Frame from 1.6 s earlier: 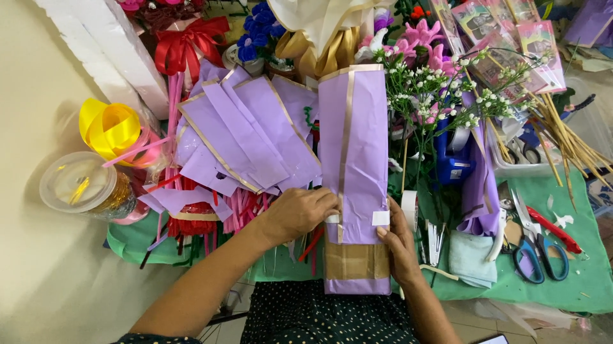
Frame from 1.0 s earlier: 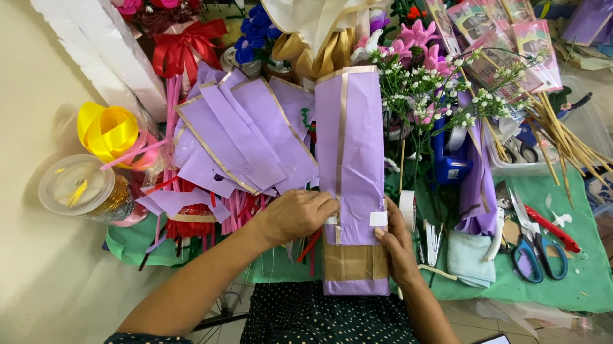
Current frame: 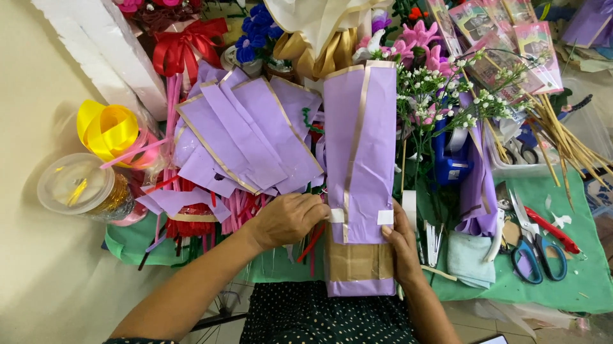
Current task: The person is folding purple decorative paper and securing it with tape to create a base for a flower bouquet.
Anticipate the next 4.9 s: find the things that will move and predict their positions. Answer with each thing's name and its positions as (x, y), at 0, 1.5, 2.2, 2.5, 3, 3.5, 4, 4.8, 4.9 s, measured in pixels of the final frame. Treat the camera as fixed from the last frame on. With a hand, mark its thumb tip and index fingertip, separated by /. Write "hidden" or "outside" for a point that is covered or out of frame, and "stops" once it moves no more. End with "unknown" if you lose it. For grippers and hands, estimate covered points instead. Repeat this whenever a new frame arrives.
cardboard box wrapped in purple paper: (360, 182) (358, 183) (364, 180) (382, 177) (380, 180) (376, 181) (370, 177) (355, 176) (355, 175)
small white tape backing: (336, 216) (335, 219) (341, 214) (349, 205) (351, 210) (349, 209) (344, 203) (329, 204) (329, 203)
left hand: (328, 212)/(321, 214) (337, 206)/(326, 214) (343, 208)/(333, 206) (343, 205)/(342, 202) (351, 210)/(352, 206) (351, 216)/(347, 210) (345, 209)/(343, 204) (331, 210)/(324, 200) (333, 212)/(318, 189)
right hand: (385, 229)/(385, 197) (382, 230)/(387, 197) (387, 233)/(395, 196) (395, 229)/(405, 198) (397, 233)/(403, 201) (395, 234)/(402, 202) (389, 226)/(398, 196) (378, 222)/(385, 193) (378, 223)/(386, 193)

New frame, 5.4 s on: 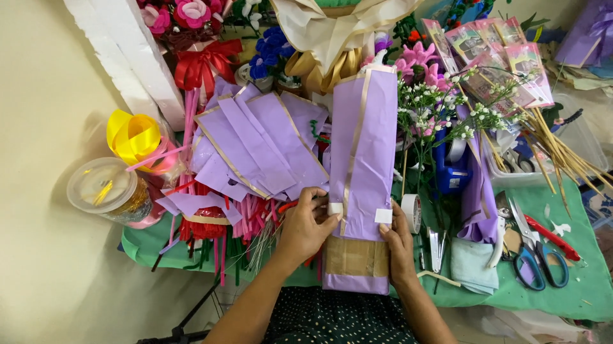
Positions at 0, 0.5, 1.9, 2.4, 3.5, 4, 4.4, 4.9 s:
cardboard box wrapped in purple paper: (361, 183) (355, 185) (364, 182) (365, 184) (475, 187) (383, 169) (371, 172) (370, 173)
small white tape backing: (335, 208) (331, 210) (339, 207) (340, 208) (369, 188) (483, 174) (554, 207) (505, 203)
left hand: (340, 218)/(326, 198) (335, 219)/(325, 198) (343, 212)/(338, 213) (336, 211)/(333, 215) (358, 189)/(360, 194) (461, 171)/(465, 177) (537, 209)/(537, 202) (548, 233)/(569, 239)
right hand: (384, 227)/(389, 200) (377, 229)/(385, 200) (383, 228)/(393, 201) (386, 229)/(392, 203) (487, 247)/(468, 223) (426, 225)/(436, 200) (426, 221)/(437, 197) (399, 221)/(409, 196)

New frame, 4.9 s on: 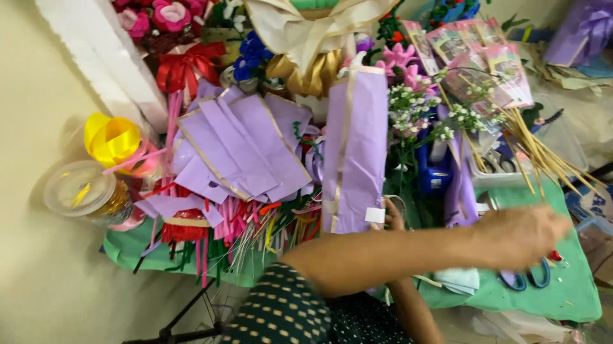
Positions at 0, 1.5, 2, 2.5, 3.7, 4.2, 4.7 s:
cardboard box wrapped in purple paper: (352, 177) (349, 185) (354, 190) (361, 192) (383, 193) (378, 190) (360, 183)
folded purple sheet with gold edge: (227, 150) (191, 154) (253, 169) (309, 175) (342, 199) (329, 192) (289, 184)
left hand: (524, 238)/(544, 244) (216, 204)/(194, 185) (280, 219)/(276, 205) (310, 226)/(306, 212) (330, 245)/(329, 221) (328, 242)/(326, 221) (308, 232)/(311, 217)
right hand: (380, 225)/(392, 199) (367, 226)/(366, 205) (375, 230)/(368, 213) (374, 235)/(371, 211) (391, 244)/(389, 207) (389, 243)/(386, 209) (381, 240)/(390, 202)

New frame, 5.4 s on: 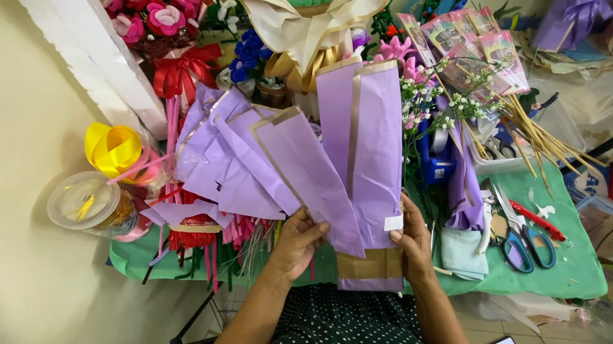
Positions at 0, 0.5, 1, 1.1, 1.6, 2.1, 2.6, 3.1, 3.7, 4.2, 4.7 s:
cardboard box wrapped in purple paper: (370, 179) (371, 179) (374, 179) (376, 180) (373, 181) (371, 181) (363, 189) (360, 193) (365, 189) (370, 189) (391, 188)
folded purple sheet with gold edge: (308, 180) (316, 180) (322, 177) (324, 175) (323, 173) (317, 183) (319, 188) (326, 183) (324, 176) (334, 177) (357, 173)
left hand: (328, 227)/(325, 208) (332, 226)/(326, 205) (334, 222)/(322, 206) (336, 222)/(318, 204) (330, 222)/(340, 203) (352, 232)/(339, 202) (357, 238)/(330, 190) (358, 251)/(339, 178) (365, 231)/(343, 196) (354, 228)/(319, 192) (379, 232)/(346, 193)
right hand: (394, 234)/(401, 195) (394, 234)/(402, 196) (395, 234)/(403, 196) (396, 233)/(404, 195) (393, 232)/(402, 196) (390, 233)/(401, 198) (386, 235)/(395, 202) (383, 239)/(389, 204) (388, 237)/(390, 207) (392, 236)/(397, 207) (413, 237)/(415, 211)

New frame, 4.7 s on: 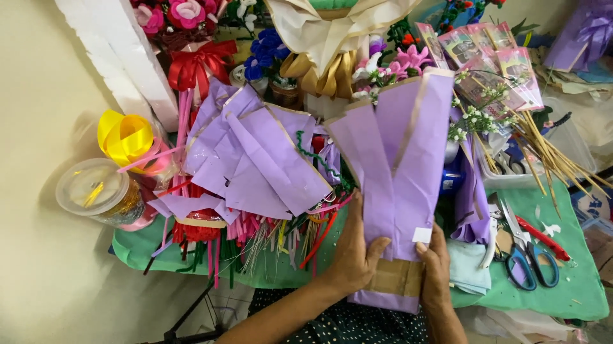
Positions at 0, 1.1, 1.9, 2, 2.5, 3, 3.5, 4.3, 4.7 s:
cardboard box wrapped in purple paper: (400, 196) (363, 185) (373, 180) (367, 179) (340, 180) (338, 179) (339, 179) stops
folded purple sheet with gold edge: (369, 179) (325, 169) (342, 169) (337, 168) (310, 169) (304, 168) (307, 170) (311, 164) (308, 162)
folded purple sheet with gold edge: (278, 159) (278, 159) (270, 147) stops
left hand: (387, 239)/(356, 198) (347, 229)/(334, 198) (291, 202)/(304, 190) (280, 198)/(293, 192) (263, 200)/(265, 189) (326, 221)/(316, 191) (328, 217)/(313, 188) (369, 237)/(362, 203) (367, 233)/(358, 201)
right hand: (419, 246)/(422, 221) (384, 231)/(392, 201) (400, 226)/(397, 198) (395, 222)/(393, 197) (366, 210)/(365, 189) (364, 215)/(365, 191) (363, 208)/(367, 188) (365, 205)/(364, 189) (375, 201)/(377, 189)

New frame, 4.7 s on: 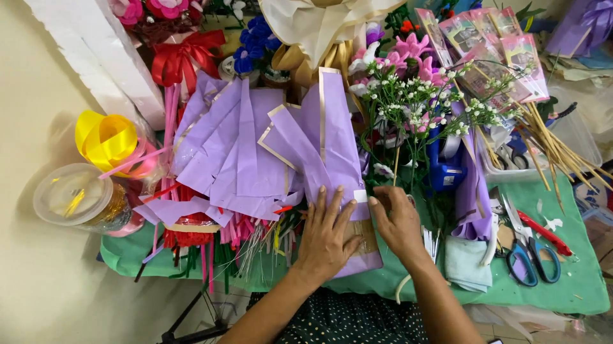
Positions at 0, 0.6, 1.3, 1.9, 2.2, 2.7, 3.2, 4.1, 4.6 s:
right hand: (373, 200)/(375, 187) (364, 199)/(369, 200) (367, 202)/(368, 199) (363, 200)/(371, 203) (368, 199)/(367, 198) (365, 199)/(369, 200) (364, 202)/(363, 199) (368, 200)/(366, 200) (362, 196)/(370, 199)

